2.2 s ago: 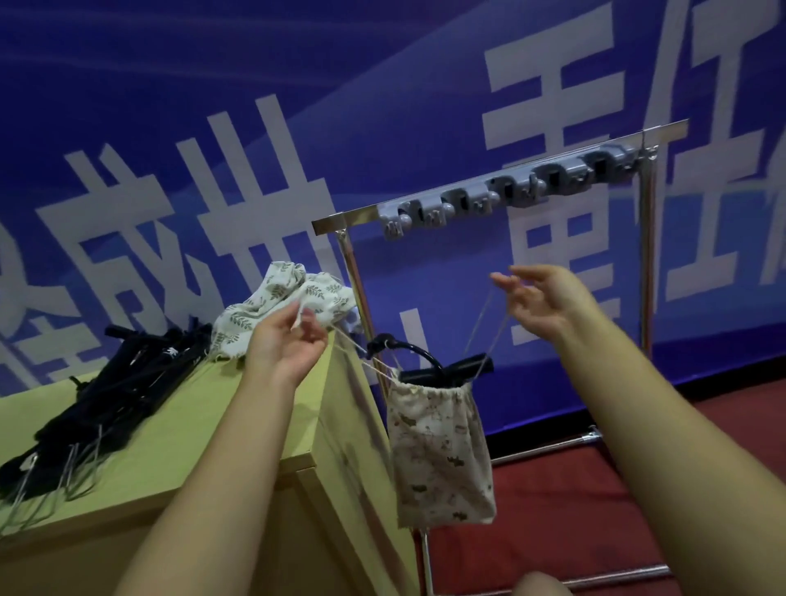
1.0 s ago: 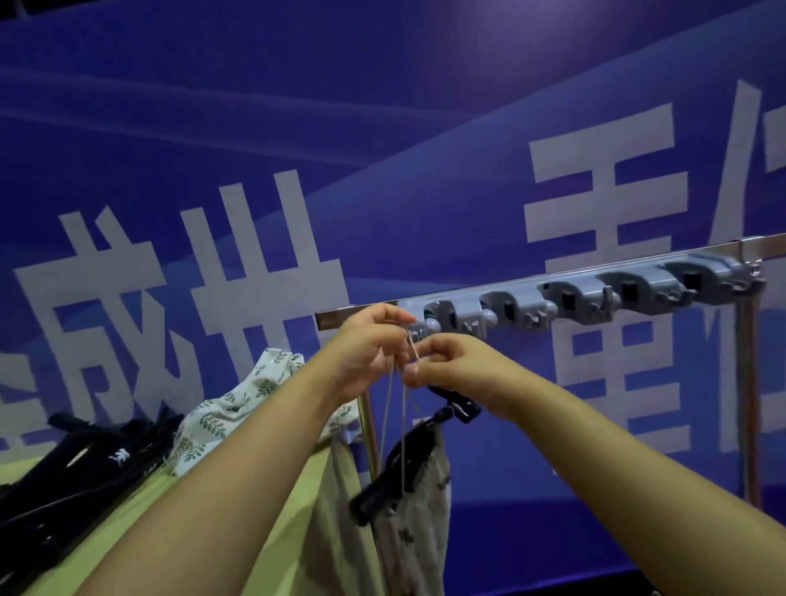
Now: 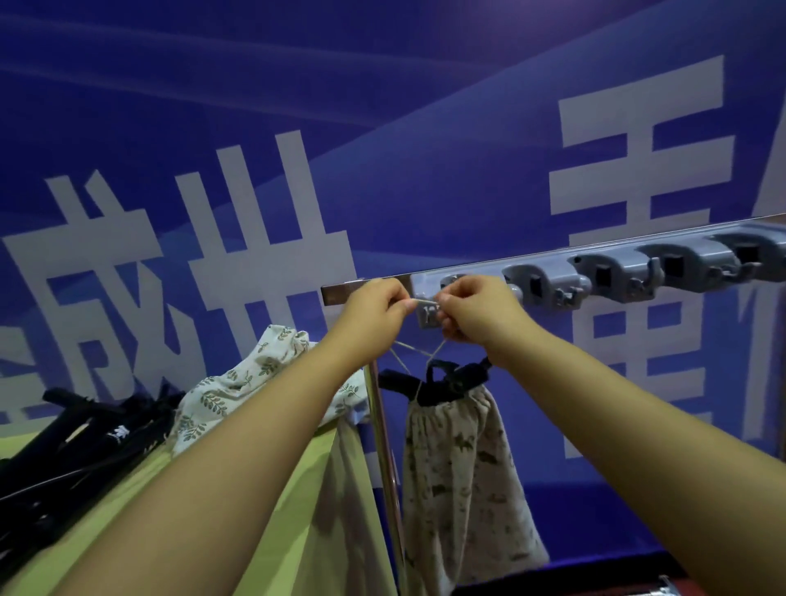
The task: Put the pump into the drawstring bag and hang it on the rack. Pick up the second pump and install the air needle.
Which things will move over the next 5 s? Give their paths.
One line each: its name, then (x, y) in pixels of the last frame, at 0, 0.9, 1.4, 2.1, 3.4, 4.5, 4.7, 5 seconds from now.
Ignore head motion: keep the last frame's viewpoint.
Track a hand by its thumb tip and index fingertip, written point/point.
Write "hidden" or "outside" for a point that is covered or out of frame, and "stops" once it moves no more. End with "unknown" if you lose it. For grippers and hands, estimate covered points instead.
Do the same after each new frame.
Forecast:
cream drawstring bag with small brown print: (467, 489) outside stops
black hand pump with hose: hidden outside outside outside outside outside outside (186, 557)
left hand: (413, 297)/(408, 308) outside outside outside outside outside outside outside
right hand: (440, 297)/(435, 306) (379, 408)/(398, 344) outside outside outside outside outside (58, 457)/(83, 377)

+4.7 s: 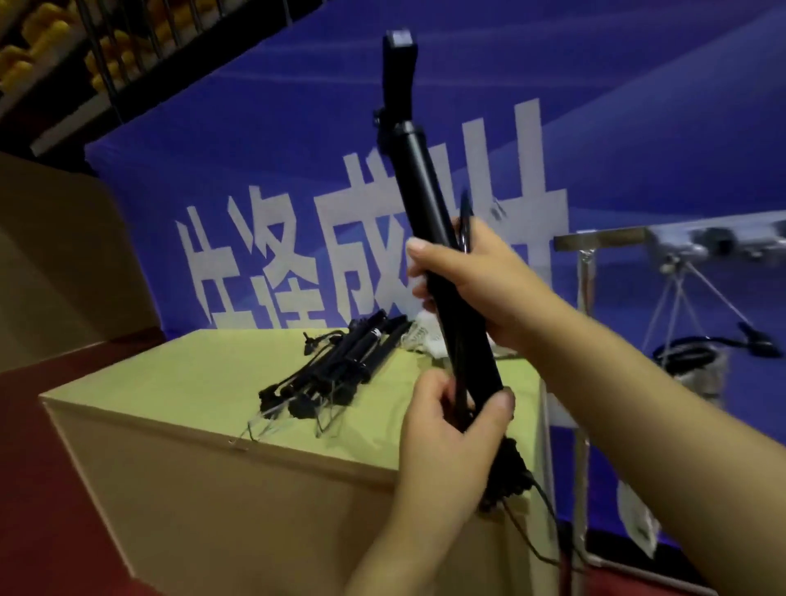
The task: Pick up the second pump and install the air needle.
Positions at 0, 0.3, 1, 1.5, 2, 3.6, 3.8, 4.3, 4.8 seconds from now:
black hand pump with hose: (452, 295) (621, 328) (757, 555) outside outside outside outside outside outside
left hand: (513, 390)/(481, 405) (539, 392)/(565, 406) (687, 359)/(761, 368) (602, 303)/outside (749, 413)/(770, 416) (721, 404)/outside (748, 400)/outside outside outside
right hand: (408, 246)/(420, 236) (571, 275)/(569, 247) outside/(725, 460) outside/(696, 478) (754, 429)/(737, 433) outside/(772, 319) (750, 261)/(737, 305) (732, 271)/(739, 304) (741, 243)/(753, 283)

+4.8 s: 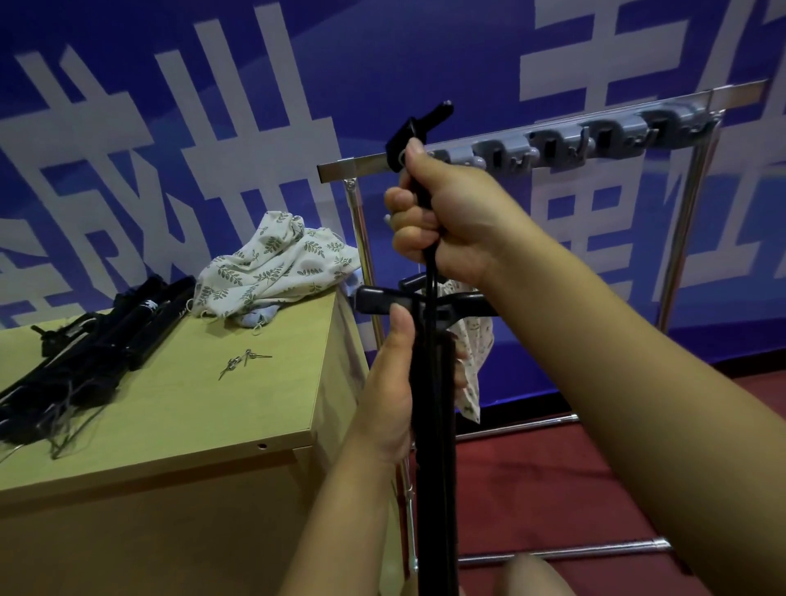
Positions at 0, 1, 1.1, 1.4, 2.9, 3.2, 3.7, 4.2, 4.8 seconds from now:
black hand pump with hose: (434, 455) (418, 453) (414, 453) (403, 422) (366, 507) (376, 495) (395, 487) (403, 488) (403, 480)
left hand: (421, 310)/(478, 333) (444, 318)/(457, 339) (440, 315)/(450, 339) (368, 264)/(391, 295) (272, 389)/(320, 317) (314, 342)/(314, 325) (307, 321)/(327, 319) (255, 353)/(267, 358) (269, 299)/(276, 300)
right hand: (407, 147)/(411, 182) (399, 157)/(402, 188) (398, 161)/(400, 189) (418, 150)/(410, 188) (338, 318)/(355, 333) (341, 295)/(342, 323) (339, 313)/(342, 328) (335, 310)/(346, 325) (350, 306)/(343, 319)

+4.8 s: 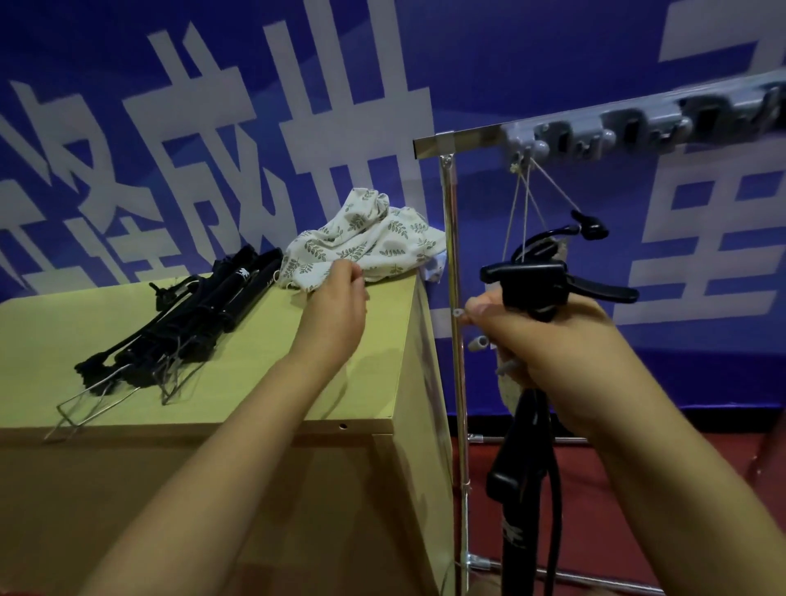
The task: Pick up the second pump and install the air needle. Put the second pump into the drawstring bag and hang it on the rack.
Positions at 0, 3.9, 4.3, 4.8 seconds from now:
black hand pump with hose: (522, 510) (491, 343) (505, 326) (520, 305)
white drawstring bag with green leaf print: (365, 240) (369, 238) (355, 224) (418, 267)
left hand: (360, 279)/(367, 280) (392, 269)/(367, 246) (321, 217)/(324, 216) unknown
right hand: (466, 297)/(457, 312) (449, 306)/(460, 295) (466, 310)/(476, 292) (482, 263)/(479, 266)

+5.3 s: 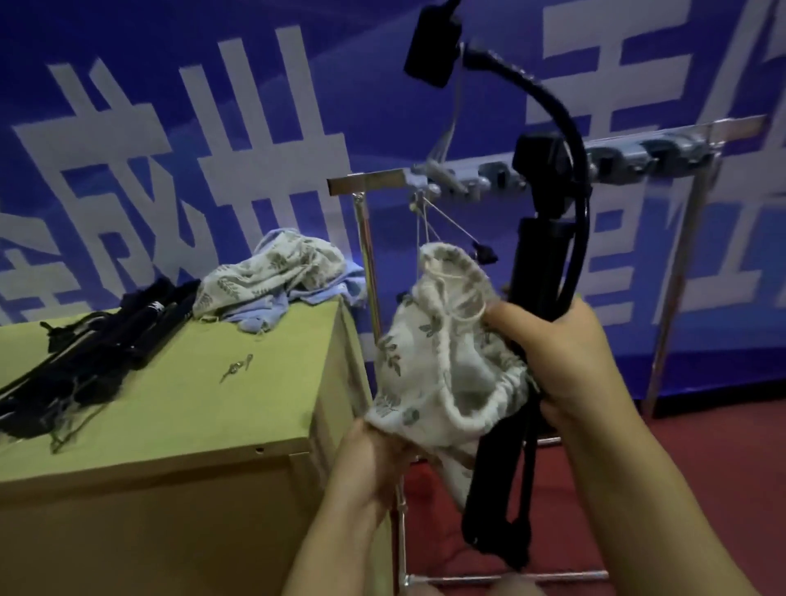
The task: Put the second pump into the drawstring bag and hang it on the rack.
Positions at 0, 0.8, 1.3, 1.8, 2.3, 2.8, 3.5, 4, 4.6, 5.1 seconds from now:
black hand pump with hose: (522, 362) (529, 376) (539, 387) (548, 231) (485, 189) (489, 270) (489, 257) (474, 314) (443, 367) (411, 355)
white drawstring bag with green leaf print: (442, 369) (452, 430) (461, 461) (442, 481) (464, 504) (457, 479) (450, 502) (438, 467) (418, 471) (421, 469)
left hand: (401, 407)/(413, 395) (408, 437)/(415, 424) (390, 428)/(408, 398) (402, 377)/(409, 407) (435, 411)/(450, 434) (396, 367)/(441, 385) (427, 364)/(433, 372) (414, 304)/(464, 318) (344, 285)/(388, 282) (389, 334)/(393, 344)
right hand: (474, 307)/(491, 301) (477, 342)/(491, 326) (491, 350)/(503, 333) (493, 153)/(517, 151) (444, 71)/(477, 72) (443, 211)/(466, 206) (450, 196)/(479, 195) (439, 268)/(452, 272) (435, 376)/(456, 382) (443, 362)/(439, 358)

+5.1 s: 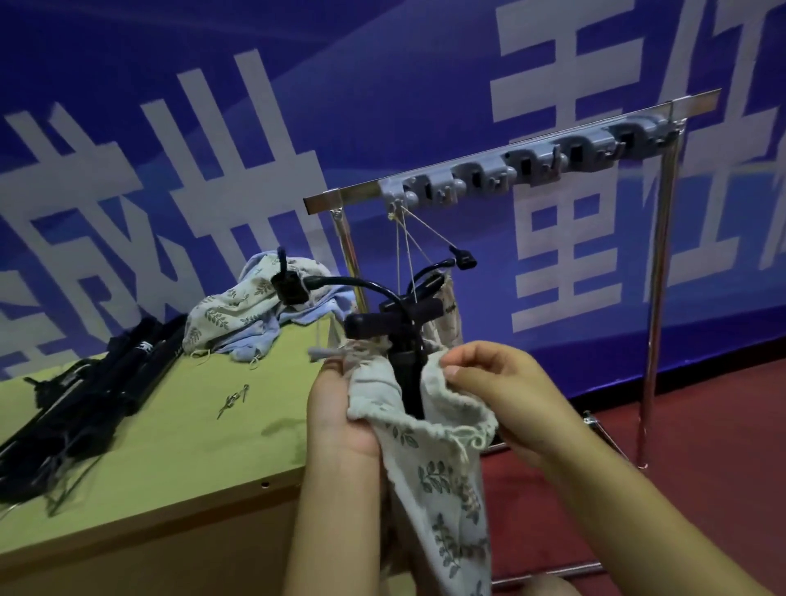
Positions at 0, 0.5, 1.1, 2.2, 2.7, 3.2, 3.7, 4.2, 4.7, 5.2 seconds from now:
black hand pump with hose: (408, 369) (385, 348) (389, 357) (384, 355) (463, 336) (472, 362) (521, 347) (518, 294) (479, 266) (474, 281)
white drawstring bag with green leaf print: (432, 485) (431, 469) (413, 480) (486, 436) (500, 437) (524, 461) (521, 425) (531, 341) (485, 315) (493, 331)
left hand: (383, 349)/(389, 361) (331, 347)/(344, 355) (307, 339)/(334, 334) (293, 324)/(320, 340) (280, 334)/(289, 347) (285, 325)/(284, 330) (529, 216)/(522, 210) (495, 189)/(491, 175) (437, 177)/(433, 187) (435, 183)/(432, 195)
right hand: (441, 372)/(437, 369) (409, 408)/(394, 404) (430, 413)/(414, 402) (561, 281)/(542, 280) (641, 271)/(633, 258) (638, 264)/(640, 235) (524, 189)/(494, 172) (483, 199)/(471, 200) (458, 175)/(454, 192) (453, 199)/(450, 215)

